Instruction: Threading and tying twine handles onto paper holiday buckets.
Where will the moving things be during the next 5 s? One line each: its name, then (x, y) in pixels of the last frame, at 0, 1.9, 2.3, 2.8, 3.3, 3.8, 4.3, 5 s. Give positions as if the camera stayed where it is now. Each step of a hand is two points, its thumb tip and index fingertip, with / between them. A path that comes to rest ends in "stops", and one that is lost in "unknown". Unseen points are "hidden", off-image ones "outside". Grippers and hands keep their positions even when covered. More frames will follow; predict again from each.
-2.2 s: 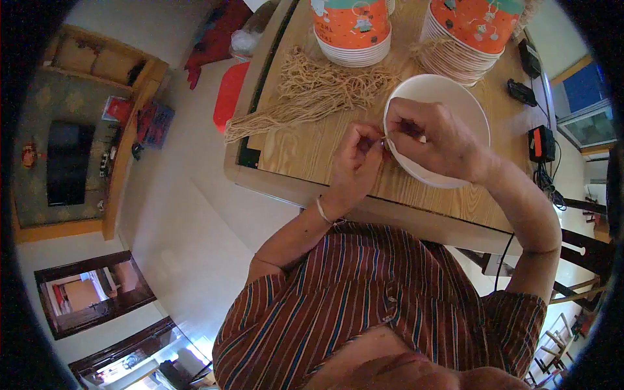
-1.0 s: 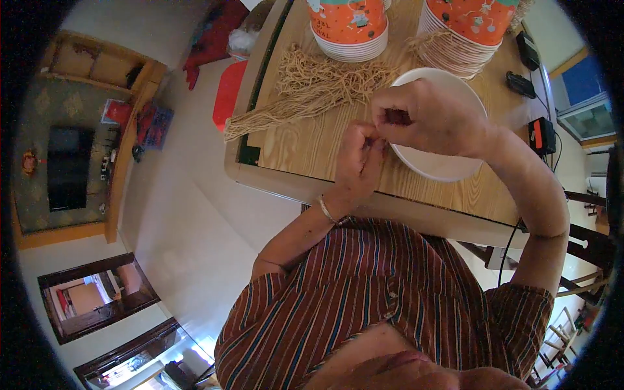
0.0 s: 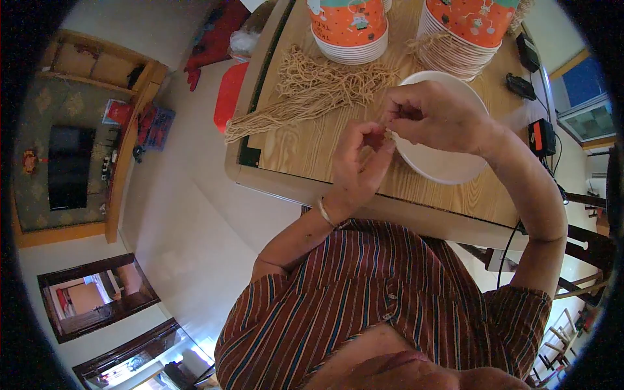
left hand: (386, 145)/(380, 131) (388, 143)/(384, 136) (387, 145)/(384, 136) (386, 147)/(382, 144) (387, 152)/(386, 150) (388, 150)/(382, 129) (391, 142)/(389, 137) (384, 147)/(382, 138)
right hand: (397, 126)/(397, 123) (397, 132)/(400, 125) (403, 130)/(409, 133) (396, 133)/(405, 133) (388, 138)/(395, 133) (416, 112)/(386, 103) (399, 122)/(389, 106) (403, 123)/(394, 112)

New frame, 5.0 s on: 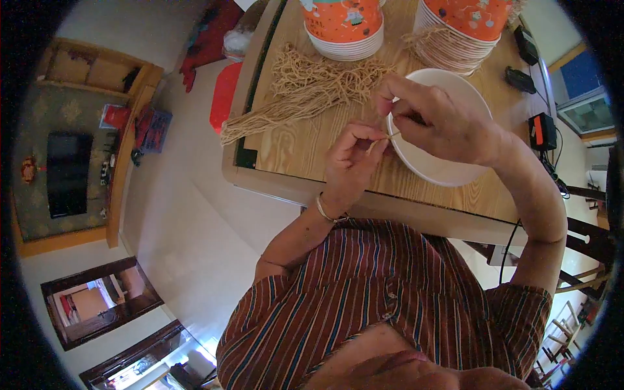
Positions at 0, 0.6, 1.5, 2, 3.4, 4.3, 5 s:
paper bucket with white interior: (441, 128) (441, 128) (441, 128) (449, 131) (406, 119) (433, 139) (433, 139)
single strand of tan twine: (394, 136) (374, 141) (386, 145) (394, 147) (454, 108) (456, 117) (446, 142)
left hand: (383, 145)/(380, 137) (384, 151)/(384, 133) (387, 152)/(393, 141) (376, 144)/(380, 141) (437, 179)/(434, 173) (412, 99)/(420, 71) (399, 129)/(392, 122)
right hand: (401, 121)/(392, 110) (383, 144)/(376, 131) (379, 159)/(376, 144) (397, 121)/(400, 109) (454, 50)/(438, 52) (450, 79)/(427, 108) (471, 109)/(451, 95)

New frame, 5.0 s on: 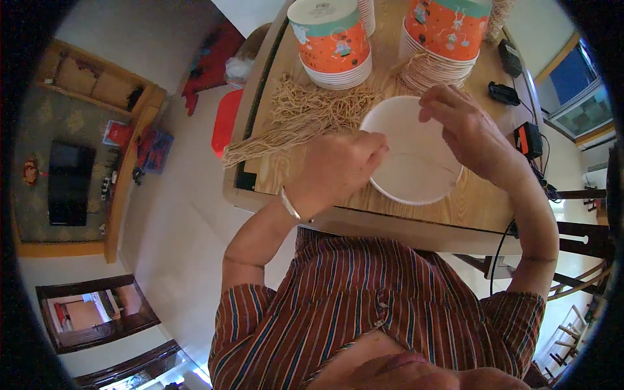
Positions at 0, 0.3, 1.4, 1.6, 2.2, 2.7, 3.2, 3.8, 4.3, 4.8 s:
paper bucket with white interior: (410, 150) (410, 150) (410, 150) (410, 150) (410, 150) (410, 150) (410, 150) (410, 150) (419, 169) (420, 179)
single strand of tan twine: (425, 160) (398, 146) (413, 180) (417, 179) (414, 176) (413, 178) (410, 171) (411, 179) (413, 184) (406, 190)
left hand: (382, 151)/(376, 145) (382, 150)/(380, 142) (382, 138)/(378, 135) (381, 138)/(377, 136) (376, 119)/(367, 135) (381, 131)/(375, 142) (375, 137)/(373, 136) (362, 118)/(358, 117) (369, 151)/(361, 155) (371, 161)/(364, 170)
right hand: (447, 127)/(427, 116) (391, 159)/(377, 126) (385, 148)/(377, 124) (389, 147)/(386, 134) (395, 141)/(399, 143) (394, 143)/(396, 150) (397, 147)/(401, 142) (398, 140)/(396, 142) (391, 157)/(390, 157) (392, 163)/(388, 168)

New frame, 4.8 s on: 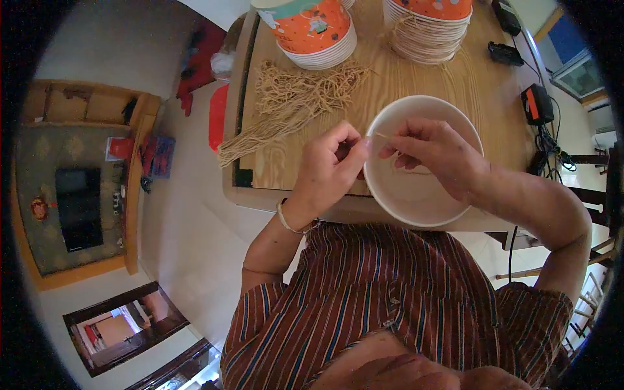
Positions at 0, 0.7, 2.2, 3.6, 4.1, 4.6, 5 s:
paper bucket with white interior: (423, 161) (424, 161) (421, 159) (421, 157) (425, 158) (437, 168) (441, 165)
single strand of tan twine: (409, 172) (409, 170) (411, 170) (380, 137) (371, 117) (379, 109) (381, 105)
left hand: (367, 143)/(361, 154) (366, 146)/(359, 149) (362, 134)/(369, 123) (342, 111)/(345, 110) (362, 102)/(363, 98) (372, 106)/(373, 97) (373, 102)/(373, 98)
right hand: (391, 142)/(388, 148) (388, 142)/(386, 149) (380, 138)/(379, 146) (381, 149)/(378, 149) (393, 143)/(391, 131) (394, 145)/(381, 120) (404, 138)/(400, 124)

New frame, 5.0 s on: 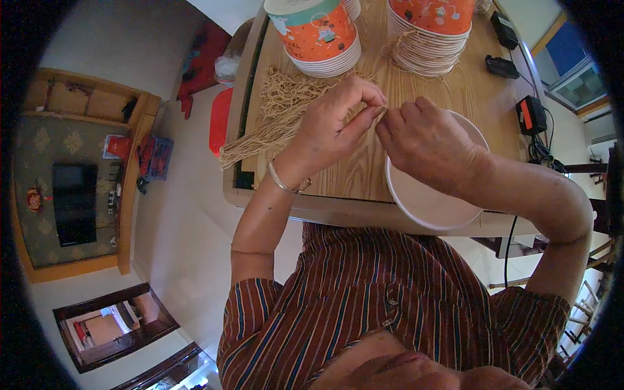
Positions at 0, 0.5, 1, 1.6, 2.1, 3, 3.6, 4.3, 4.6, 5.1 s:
paper bucket with white interior: (438, 171) (439, 172) (443, 175) (434, 165) (439, 164) (438, 157) stops
single strand of tan twine: (383, 112) (389, 107) (395, 160) (392, 145) (402, 147) (387, 148) (388, 148) (393, 131) stops
left hand: (376, 109)/(376, 105) (375, 107)/(375, 98) (381, 193)/(398, 179) (384, 189)/(392, 177) (391, 167)/(386, 150) (371, 153)/(370, 147) (380, 151)/(375, 156) (379, 138)/(377, 130) (383, 127)/(385, 119) (390, 127)/(384, 117)
right hand: (403, 145)/(400, 131) (416, 150)/(415, 145) (423, 142)/(422, 136) (399, 137)/(401, 157) (402, 133)/(401, 152) (393, 145)/(397, 155) (394, 145)/(395, 159) (404, 134)/(404, 129) stops

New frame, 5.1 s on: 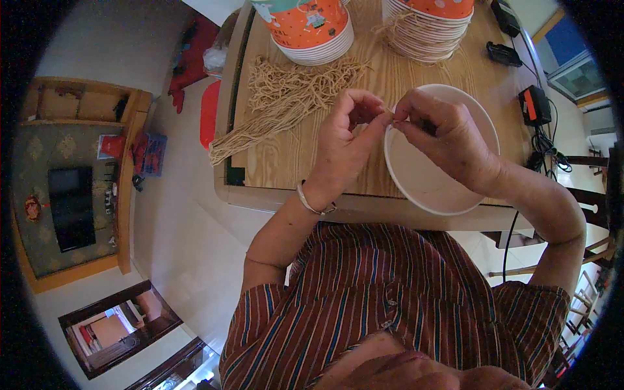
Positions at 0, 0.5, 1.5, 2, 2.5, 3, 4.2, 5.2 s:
paper bucket with white interior: (442, 150) (442, 150) (442, 150) (442, 150) (442, 150) (442, 150) (442, 150) (452, 141)
left hand: (387, 117)/(381, 107) (385, 124)/(383, 115) (383, 124)/(384, 120) (382, 119)/(386, 119) (378, 119)/(384, 115) (378, 119)/(384, 119) (383, 121)/(386, 122) (382, 121)/(388, 121)
right hand: (402, 124)/(405, 118) (401, 125)/(406, 117) (404, 126)/(407, 121) (401, 121)/(405, 117) (411, 129)/(412, 115) (402, 138)/(408, 128) (407, 131)/(410, 125) (398, 130)/(406, 133)

